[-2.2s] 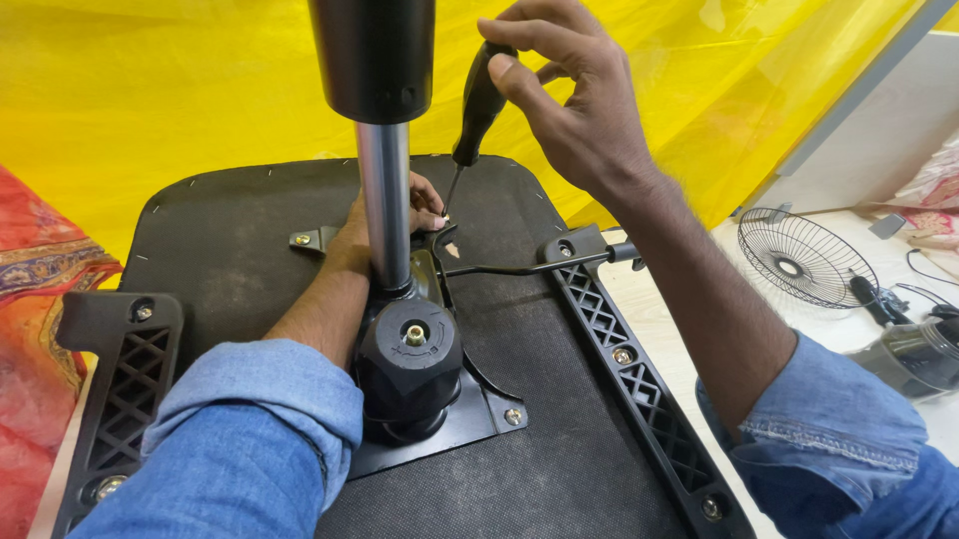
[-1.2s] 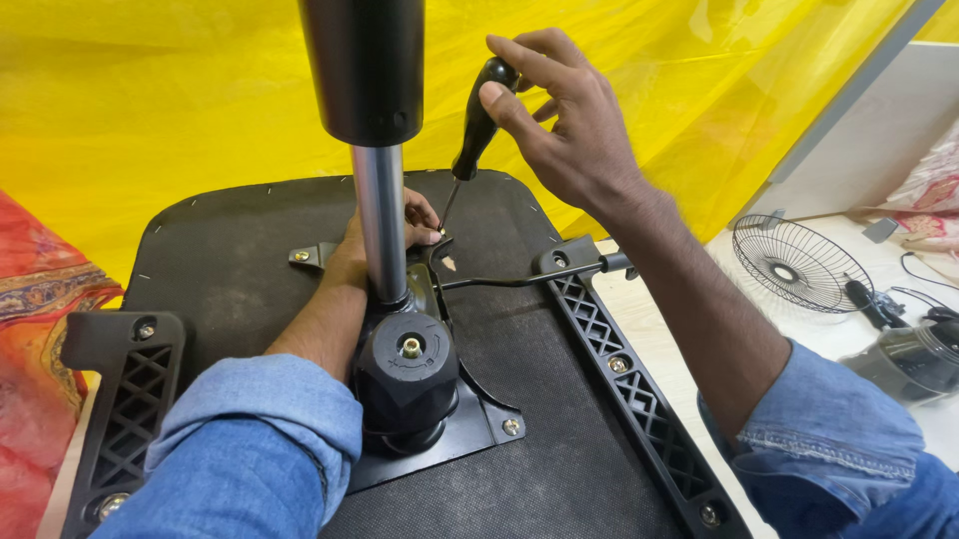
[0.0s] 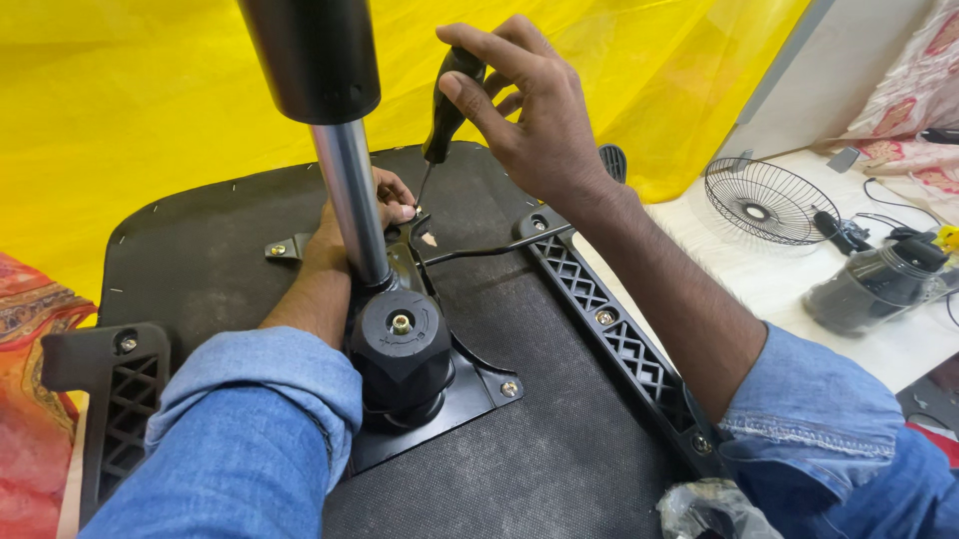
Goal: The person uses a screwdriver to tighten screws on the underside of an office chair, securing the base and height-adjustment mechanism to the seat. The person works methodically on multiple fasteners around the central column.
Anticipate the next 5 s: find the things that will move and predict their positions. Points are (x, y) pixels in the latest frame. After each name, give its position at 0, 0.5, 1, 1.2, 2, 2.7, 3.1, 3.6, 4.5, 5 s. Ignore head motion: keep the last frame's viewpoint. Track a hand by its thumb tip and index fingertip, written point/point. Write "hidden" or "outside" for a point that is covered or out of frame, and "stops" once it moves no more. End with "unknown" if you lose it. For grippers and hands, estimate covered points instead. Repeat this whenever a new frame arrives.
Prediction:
right hand: (449, 87)/(446, 37) (474, 79)/(461, 26) (462, 83)/(448, 14) (462, 81)/(453, 14) (480, 56)/(469, 2) (473, 56)/(455, 14) (467, 60)/(453, 21) (453, 59)/(447, 26) (458, 62)/(448, 31) (476, 59)/(454, 26)

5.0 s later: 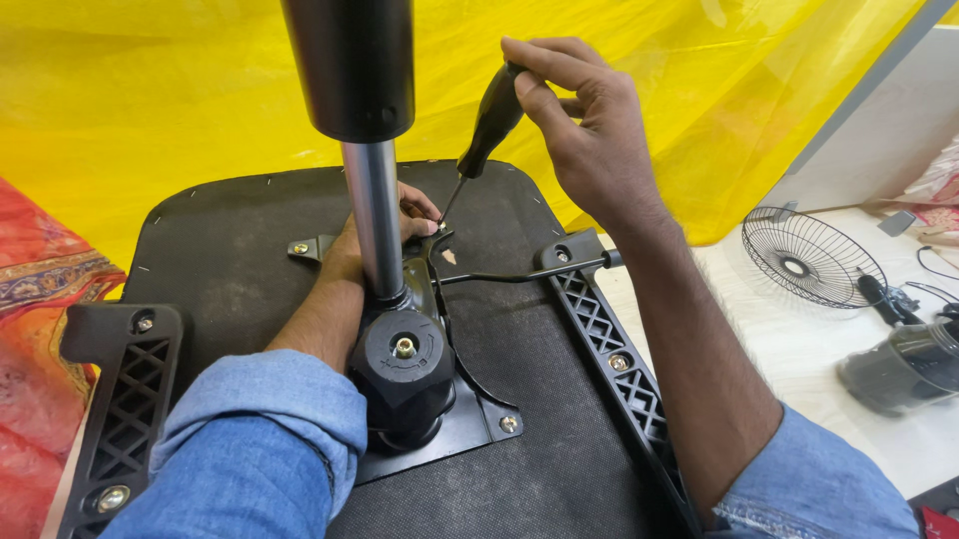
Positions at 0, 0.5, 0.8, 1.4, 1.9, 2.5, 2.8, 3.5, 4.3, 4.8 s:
right hand: (521, 81)/(503, 46) (518, 96)/(508, 56) (514, 91)/(525, 53) (525, 88)/(521, 48) (527, 78)/(510, 45) (529, 90)/(516, 49) (510, 93)/(514, 55) (537, 91)/(526, 50) (518, 94)/(522, 67) (502, 91)/(503, 59)

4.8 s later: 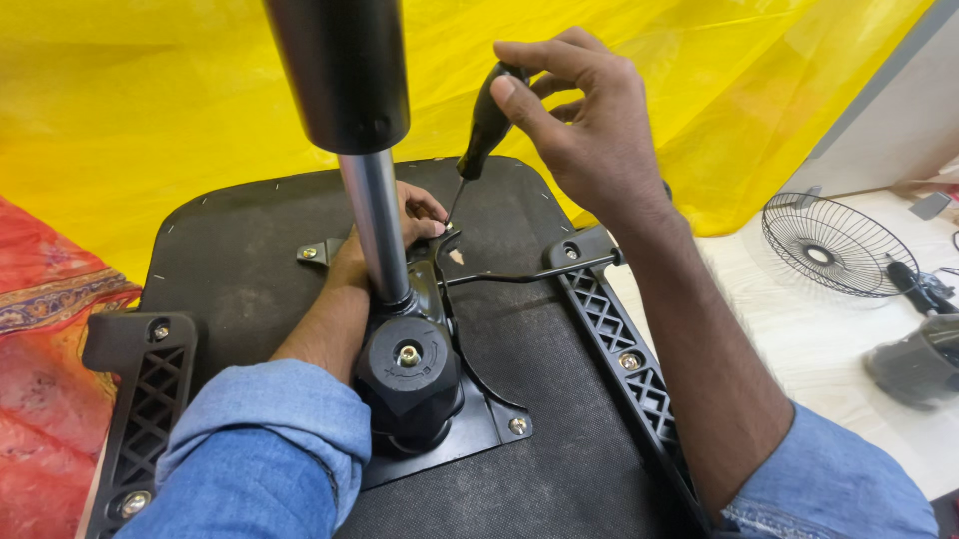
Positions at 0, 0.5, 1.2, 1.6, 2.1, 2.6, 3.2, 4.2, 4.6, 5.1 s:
black-handled screwdriver: (485, 132) (487, 126) (487, 133) (490, 129) (491, 135) (494, 137) (483, 142) (488, 136) (477, 125) (462, 122)
right hand: (500, 91)/(501, 58) (503, 76)/(501, 36) (501, 90)/(495, 50) (512, 87)/(498, 35) (515, 90)/(503, 51) (517, 90)/(507, 54) (498, 95)/(497, 57) (512, 90)/(497, 55) (481, 67)/(485, 38) (454, 63)/(456, 38)

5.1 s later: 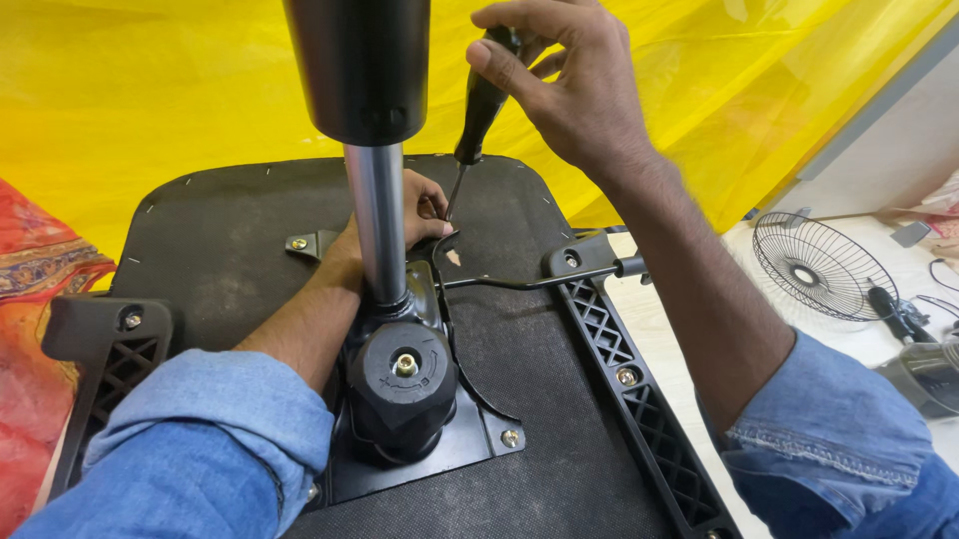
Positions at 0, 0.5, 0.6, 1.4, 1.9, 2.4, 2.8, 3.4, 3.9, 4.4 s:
right hand: (476, 51)/(479, 25) (477, 62)/(485, 38) (478, 62)/(489, 37) (492, 53)/(492, 17) (485, 57)/(485, 25) (497, 60)/(496, 37) (493, 60)/(500, 31) (492, 68)/(508, 45) (498, 60)/(483, 23) (503, 75)/(489, 30)

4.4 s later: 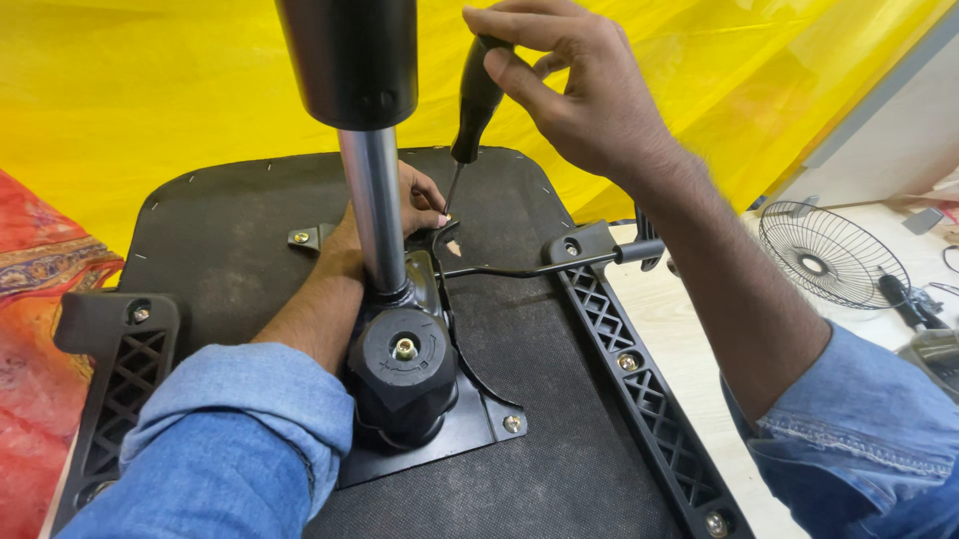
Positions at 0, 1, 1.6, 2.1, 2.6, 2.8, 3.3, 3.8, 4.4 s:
black-handled screwdriver: (474, 115) (474, 111) (496, 118) (483, 118) (487, 119) (486, 116) (476, 115) (469, 116) (467, 118)
right hand: (488, 65)/(473, 21) (490, 63)/(477, 3) (517, 66)/(516, 10) (496, 72)/(496, 15) (499, 72)/(504, 24) (504, 62)/(496, 11) (494, 56)/(487, 12) (481, 61)/(471, 16) (466, 64)/(469, 19)

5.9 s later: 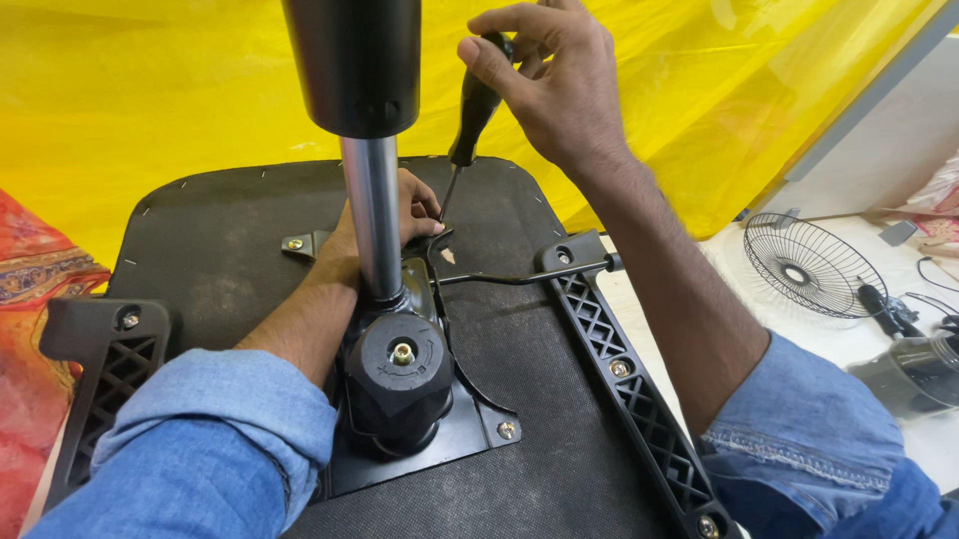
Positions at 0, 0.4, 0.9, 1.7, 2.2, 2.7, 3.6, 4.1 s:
black-handled screwdriver: (472, 118) (463, 117) (472, 123) (505, 121) (504, 114) (477, 116) (488, 118) (500, 118)
right hand: (469, 54)/(477, 36) (470, 57)/(459, 22) (441, 56)/(494, 53) (525, 66)/(527, 37) (505, 63)/(527, 39) (449, 69)/(494, 45) (478, 55)/(508, 44) (489, 62)/(516, 38)

